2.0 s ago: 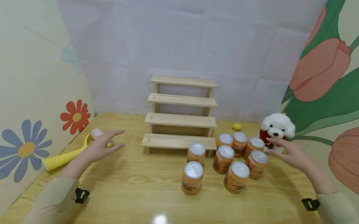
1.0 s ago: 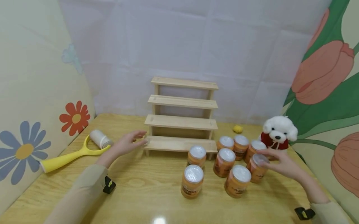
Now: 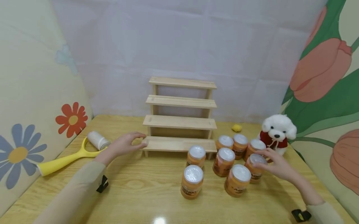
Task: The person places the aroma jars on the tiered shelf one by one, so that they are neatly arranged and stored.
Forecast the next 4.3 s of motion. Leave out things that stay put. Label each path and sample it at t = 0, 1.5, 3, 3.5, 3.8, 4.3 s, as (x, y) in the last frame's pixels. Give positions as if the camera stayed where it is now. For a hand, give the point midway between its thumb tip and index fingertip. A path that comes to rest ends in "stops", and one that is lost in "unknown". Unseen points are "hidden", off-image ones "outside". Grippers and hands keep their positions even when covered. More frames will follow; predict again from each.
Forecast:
orange aroma jar with silver lid: (256, 168) (257, 167) (238, 126) (225, 111) (217, 103) (207, 91)
right hand: (241, 158) (245, 159) (227, 117) (214, 104) (206, 95) (195, 83)

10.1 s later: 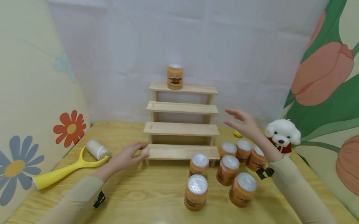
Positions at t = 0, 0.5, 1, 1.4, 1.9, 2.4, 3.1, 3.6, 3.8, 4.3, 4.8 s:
orange aroma jar with silver lid: (257, 159) (257, 159) (257, 159) (257, 159) (257, 159) (259, 161) (261, 161) (266, 148) (263, 142) (253, 126) (239, 112)
right hand: (212, 115) (230, 129) (243, 141) (245, 147) (246, 148) (249, 153) (250, 152) (255, 139) (251, 136) (242, 119) (229, 105)

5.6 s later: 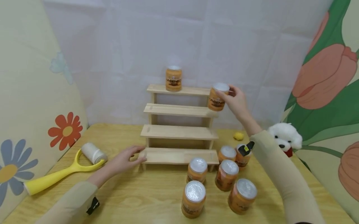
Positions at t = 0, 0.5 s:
orange aroma jar with silver lid: (218, 97) (208, 85)
right hand: (208, 88) (198, 77)

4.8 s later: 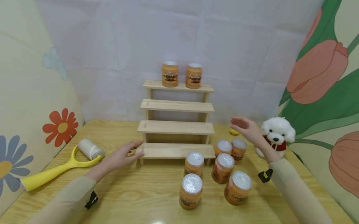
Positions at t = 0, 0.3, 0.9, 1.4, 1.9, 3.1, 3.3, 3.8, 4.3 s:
orange aroma jar with silver lid: (238, 150) (238, 150) (238, 150) (238, 150) (238, 151) (245, 149) (245, 145) (243, 140) (233, 138)
right hand: (218, 121) (221, 130) (226, 139) (225, 142) (226, 145) (234, 142) (234, 139) (232, 132) (223, 129)

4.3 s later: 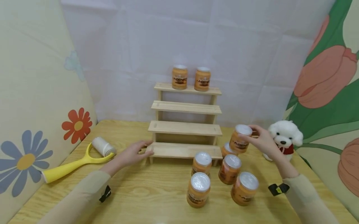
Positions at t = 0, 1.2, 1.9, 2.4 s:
orange aroma jar with silver lid: (241, 139) (217, 126) (203, 109) (193, 103)
right hand: (230, 130) (206, 119) (191, 102) (181, 96)

